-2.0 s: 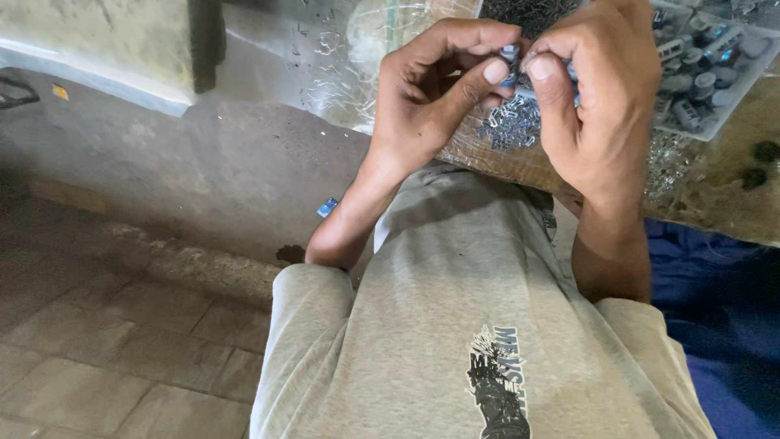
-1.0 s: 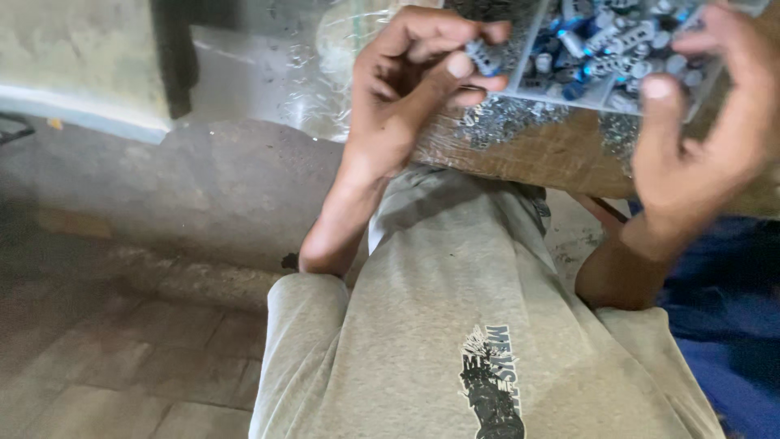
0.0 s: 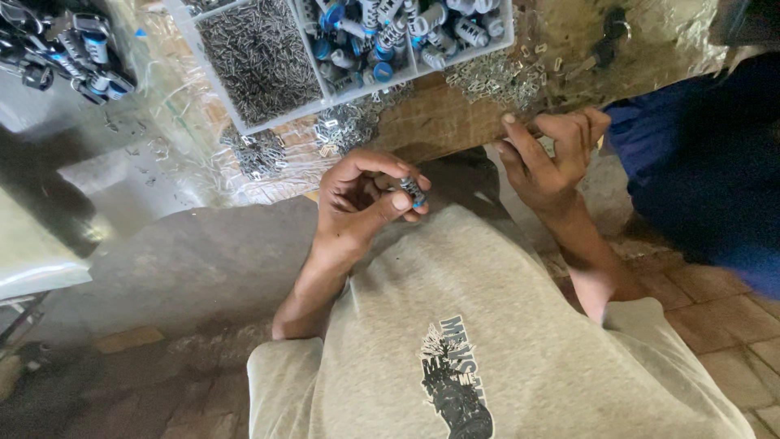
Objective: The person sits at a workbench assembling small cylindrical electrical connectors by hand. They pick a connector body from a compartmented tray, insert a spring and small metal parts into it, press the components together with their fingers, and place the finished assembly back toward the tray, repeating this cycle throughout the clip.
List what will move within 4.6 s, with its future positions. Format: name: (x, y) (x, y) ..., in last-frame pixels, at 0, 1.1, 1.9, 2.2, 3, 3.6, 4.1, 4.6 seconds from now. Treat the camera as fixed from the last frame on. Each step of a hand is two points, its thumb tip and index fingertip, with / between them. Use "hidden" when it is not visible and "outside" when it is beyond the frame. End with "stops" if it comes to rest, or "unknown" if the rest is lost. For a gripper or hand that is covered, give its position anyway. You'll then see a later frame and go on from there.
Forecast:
grey slotted cylinder with blue end: (414, 194) (437, 189) (427, 181) (427, 176) (425, 177) (412, 175) (395, 174) (397, 175)
left hand: (405, 199)/(400, 173) (437, 198)/(440, 173) (420, 184)/(426, 160) (422, 181)/(426, 155) (423, 181)/(426, 162) (415, 182)/(415, 161) (393, 173)/(390, 155) (387, 171)/(391, 152)
right hand: (492, 144)/(508, 128) (443, 218)/(464, 216) (446, 177)/(449, 175) (431, 179)/(461, 184) (468, 151)/(467, 150) (412, 181)/(434, 187) (417, 161)/(426, 104) (434, 146)/(436, 142)

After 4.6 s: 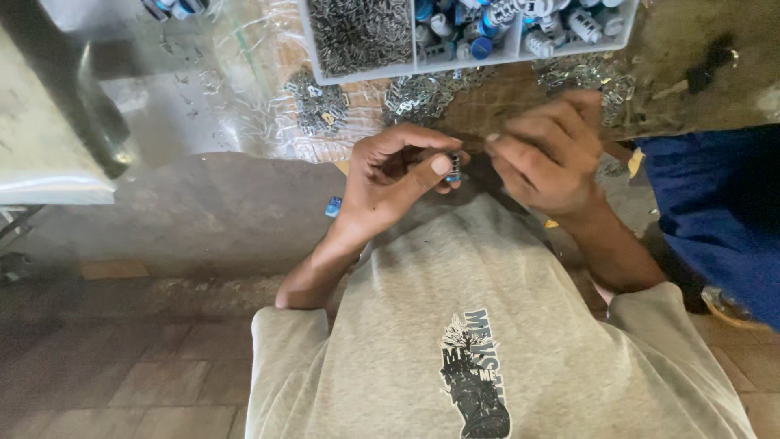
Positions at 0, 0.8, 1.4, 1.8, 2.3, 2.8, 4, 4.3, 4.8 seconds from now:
grey slotted cylinder with blue end: (452, 168) (451, 158) (357, 160) (326, 150) (345, 155) (359, 158) (349, 163) (372, 171) (423, 203)
left hand: (444, 163)/(452, 144) (444, 158)/(449, 135) (351, 158)/(343, 144) (325, 151)/(310, 137) (343, 158)/(334, 139) (354, 160)/(352, 138) (344, 168)/(339, 145) (366, 177)/(366, 149) (415, 213)/(421, 192)
right hand: (492, 146)/(497, 143) (460, 148)/(474, 150) (424, 143)/(405, 122) (379, 145)/(380, 99) (404, 146)/(389, 133) (387, 153)/(391, 157) (394, 158)/(396, 150) (397, 162)/(406, 162) (427, 219)/(436, 209)

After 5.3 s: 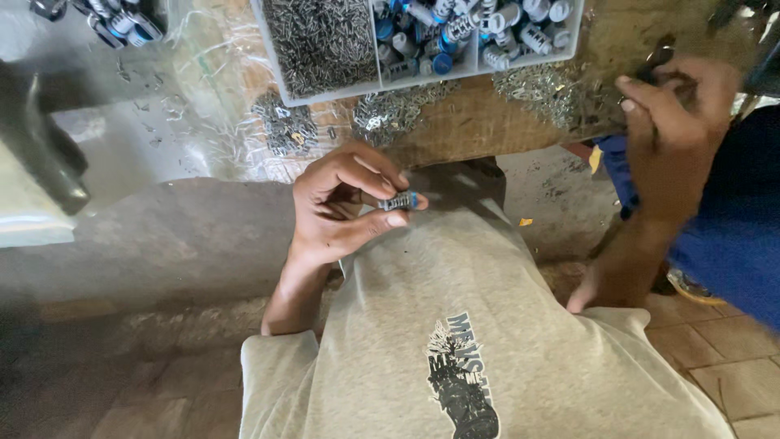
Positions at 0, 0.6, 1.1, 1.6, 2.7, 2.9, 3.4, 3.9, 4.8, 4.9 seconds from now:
grey slotted cylinder with blue end: (401, 201) (405, 188) (439, 190) hidden hidden hidden hidden hidden hidden hidden
grey slotted cylinder with blue end: hidden hidden hidden hidden (251, 58) (260, 52) (319, 62) (326, 72) (331, 78) (331, 79)
key with black head: (646, 76) (438, 174) hidden hidden hidden hidden hidden hidden hidden hidden
left hand: (403, 216)/(388, 195) (415, 198)/(402, 173) (407, 208)/(391, 179) (375, 130)/(364, 120) (239, 59)/(239, 51) (275, 60)/(261, 45) (307, 68)/(299, 34) (325, 85)/(312, 64) (319, 86)/(312, 46) (320, 87)/(313, 52)
right hand: (630, 107)/(632, 89) (441, 165)/(431, 155) (522, 205)/(479, 200) (709, 22)/outside (352, 38)/(345, 13) (337, 16)/outside (328, 42)/(334, 34) (326, 70)/(347, 57) (330, 74)/(346, 63) (329, 77)/(347, 66)

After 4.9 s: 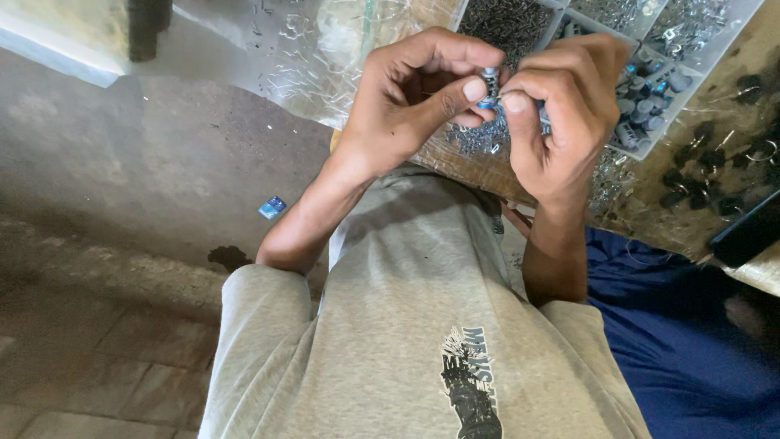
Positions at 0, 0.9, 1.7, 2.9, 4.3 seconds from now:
left hand: (478, 89)/(488, 61) (487, 98)/(493, 77) (464, 90)/(468, 67) (476, 94)/(482, 71) (489, 92)/(495, 68)
right hand: (502, 86)/(514, 86) (502, 95)/(517, 96) (504, 71)/(540, 59) (510, 89)/(519, 92) (524, 66)/(526, 86)

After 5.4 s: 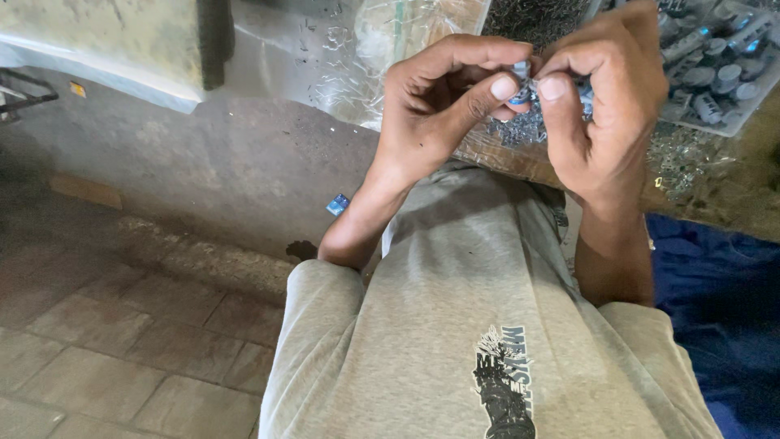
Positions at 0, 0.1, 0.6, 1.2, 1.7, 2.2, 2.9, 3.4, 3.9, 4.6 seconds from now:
grey slotted cylinder with blue end: (520, 83) (521, 85) (518, 87) (513, 98) (508, 84) (488, 117) (535, 196) (538, 205) (547, 210) (564, 221)
key with black head: hidden hidden hidden hidden hidden outside (776, 192) stops
left hand: (505, 88)/(511, 59) (507, 90)/(516, 61) (507, 93)/(515, 65) (496, 95)/(508, 73) (491, 77)/(499, 53) (483, 114)/(479, 97) (527, 194)/(537, 175) (526, 205)/(543, 186) (539, 210)/(556, 193) (560, 228)/(573, 214)
right hand: (545, 68)/(555, 75) (548, 67)/(555, 76) (532, 84)/(556, 86) (534, 117)/(567, 94) (556, 337)/(563, 322) (758, 193)/outside (589, 205)/(619, 184) (580, 205)/(585, 208) (570, 208)/(580, 205) (557, 233)/(585, 242)

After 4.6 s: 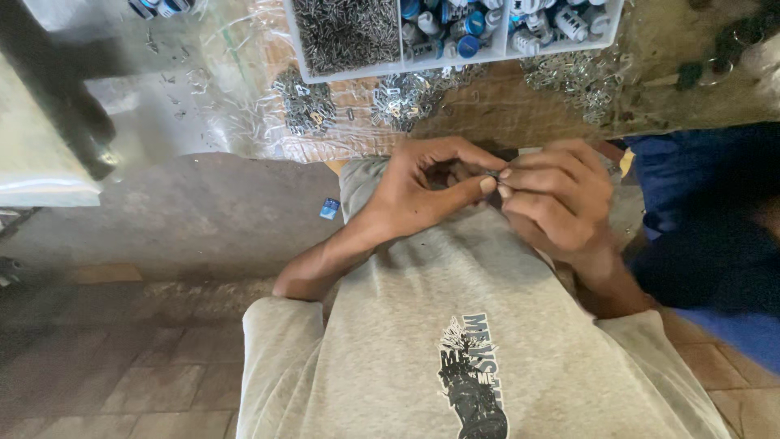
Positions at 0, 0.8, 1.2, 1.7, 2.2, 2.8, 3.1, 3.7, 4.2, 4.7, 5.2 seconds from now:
grey slotted cylinder with blue end: (494, 178) (464, 173) (461, 168) (461, 171) (469, 205) (441, 171) (449, 170) (446, 168) (443, 161) (455, 179) (351, 166)
left hand: (493, 186)/(503, 167) (459, 178)/(465, 156) (457, 175)/(461, 153) (456, 174)/(465, 152) (465, 206)/(474, 190) (441, 180)/(442, 159) (444, 176)/(451, 154) (441, 163)/(450, 140) (437, 159)/(445, 134) (448, 184)/(455, 165) (346, 171)/(339, 148)
right hand: (492, 192)/(516, 195) (489, 161)/(537, 93) (502, 159)/(497, 150) (475, 171)/(475, 164) (474, 208)/(494, 166) (465, 162)/(491, 110) (468, 165)/(478, 154) (455, 162)/(457, 156) (457, 150)/(457, 148) (454, 194)/(472, 175) (399, 149)/(393, 118)

